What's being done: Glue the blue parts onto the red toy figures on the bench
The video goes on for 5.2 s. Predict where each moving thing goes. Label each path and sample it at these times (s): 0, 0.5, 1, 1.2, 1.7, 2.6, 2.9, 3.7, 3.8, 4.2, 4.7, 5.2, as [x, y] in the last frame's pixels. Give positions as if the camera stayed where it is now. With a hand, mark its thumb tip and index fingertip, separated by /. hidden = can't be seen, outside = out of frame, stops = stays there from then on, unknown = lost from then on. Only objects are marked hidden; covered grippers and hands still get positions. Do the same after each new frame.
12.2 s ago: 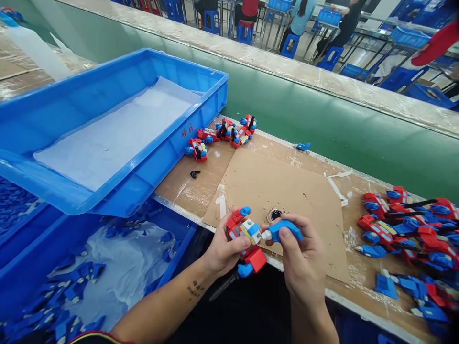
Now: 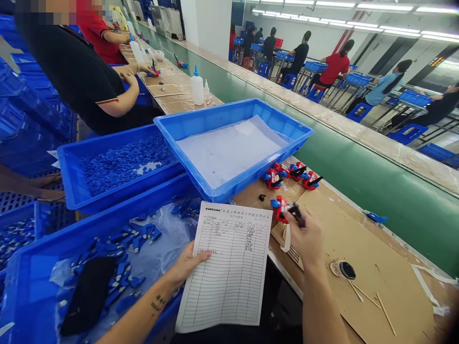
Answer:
printed paper form: [226, 268] [256, 255] [251, 250] [253, 246] [257, 241] [262, 230] [263, 231] [261, 229] [261, 229] stops
black pen: [296, 214] [335, 205] [293, 230] [312, 248] [308, 240] [325, 255] [311, 253] [312, 246] [315, 246] [313, 241] [310, 243] [308, 242]
left hand: [213, 250]/[214, 243] [242, 233]/[239, 221] [232, 236]/[227, 216] [235, 229]/[231, 211] [237, 221]/[238, 208] [276, 254]/[278, 239] [275, 255]/[278, 240] [274, 254]/[277, 238] [274, 254]/[277, 238] [274, 253]/[278, 237] [271, 251]/[275, 237] [269, 250]/[274, 236]
right hand: [288, 211]/[292, 222] [318, 204]/[327, 206] [299, 235]/[289, 218] [295, 233]/[295, 234] [291, 219]/[286, 220] [311, 229]/[297, 223] [302, 237]/[303, 247] [292, 224]/[287, 227] [282, 222]/[285, 227] [281, 220]/[287, 233] [279, 221]/[284, 234] [279, 223]/[284, 234]

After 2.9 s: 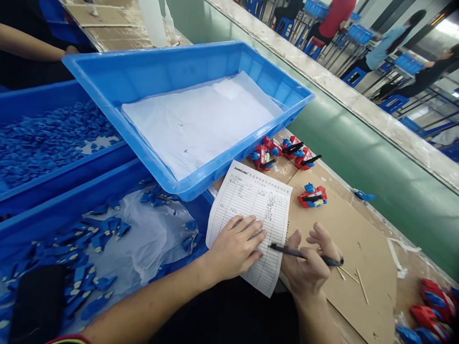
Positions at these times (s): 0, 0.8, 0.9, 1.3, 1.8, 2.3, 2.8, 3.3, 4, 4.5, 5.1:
black pen: [306, 254] [309, 247] [312, 246] [309, 239] [305, 241] [303, 240] [303, 239] [306, 240] stops
right hand: [296, 232]/[299, 250] [286, 220]/[279, 221] [273, 216]/[276, 220] [271, 211]/[278, 227] [269, 212]/[274, 227] [268, 214]/[274, 227] [268, 215]/[273, 228] [272, 215]/[276, 227] stops

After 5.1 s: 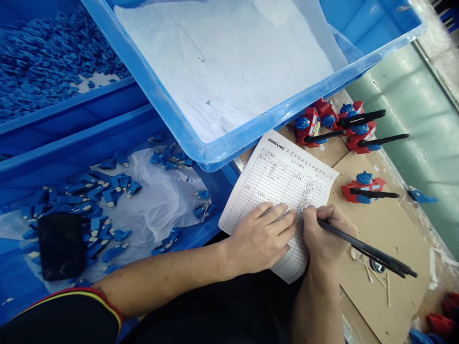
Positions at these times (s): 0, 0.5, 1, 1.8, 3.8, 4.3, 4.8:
printed paper form: [278, 203] [279, 207] [272, 236] [272, 240] outside outside outside
black pen: [366, 247] [340, 238] [316, 229] [246, 206] hidden outside outside
left hand: [290, 244]/[297, 222] [280, 238]/[289, 224] [257, 225]/[252, 210] [251, 234]/[244, 210] outside unknown

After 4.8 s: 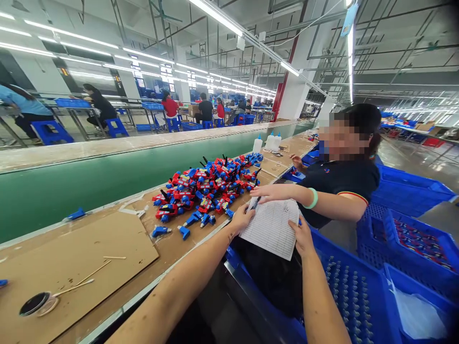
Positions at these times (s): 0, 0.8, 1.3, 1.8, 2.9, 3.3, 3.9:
printed paper form: [271, 226] [286, 198] hidden hidden hidden hidden hidden
blue toy leg part: [161, 230] [161, 230] [161, 230] [161, 230] [18, 304] [42, 281] outside
left hand: [256, 208]/[253, 209] [250, 226]/[250, 225] outside outside outside outside outside

